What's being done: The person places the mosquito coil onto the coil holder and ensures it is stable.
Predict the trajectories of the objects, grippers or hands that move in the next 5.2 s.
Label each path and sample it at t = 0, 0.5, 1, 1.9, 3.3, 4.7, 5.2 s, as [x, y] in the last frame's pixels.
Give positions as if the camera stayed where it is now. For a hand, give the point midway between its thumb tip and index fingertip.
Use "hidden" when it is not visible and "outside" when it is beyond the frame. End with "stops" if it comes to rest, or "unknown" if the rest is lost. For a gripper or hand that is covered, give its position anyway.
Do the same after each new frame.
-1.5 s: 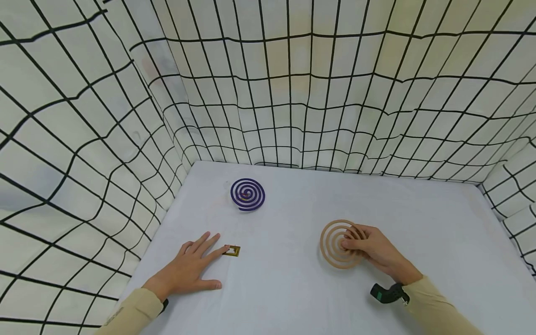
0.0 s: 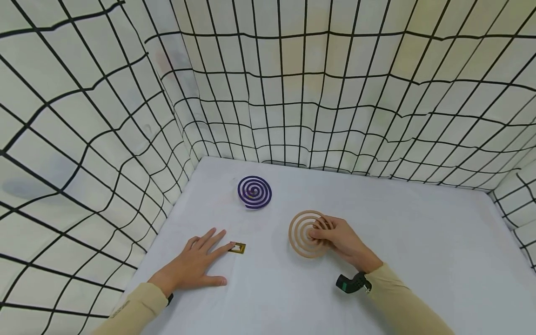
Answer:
tan spiral mosquito coil: [311, 234] [297, 234] [288, 234] [275, 236] [253, 244] [242, 246] [242, 246]
right hand: [298, 228] [286, 228] [277, 228] [264, 230] [242, 238] [232, 240] [231, 241]

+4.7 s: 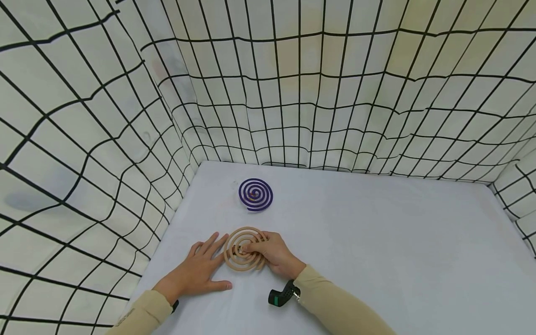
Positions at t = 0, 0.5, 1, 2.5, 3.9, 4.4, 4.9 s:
right hand: [235, 243] [235, 244] [236, 244] [237, 244] [248, 237] [257, 237] [266, 238]

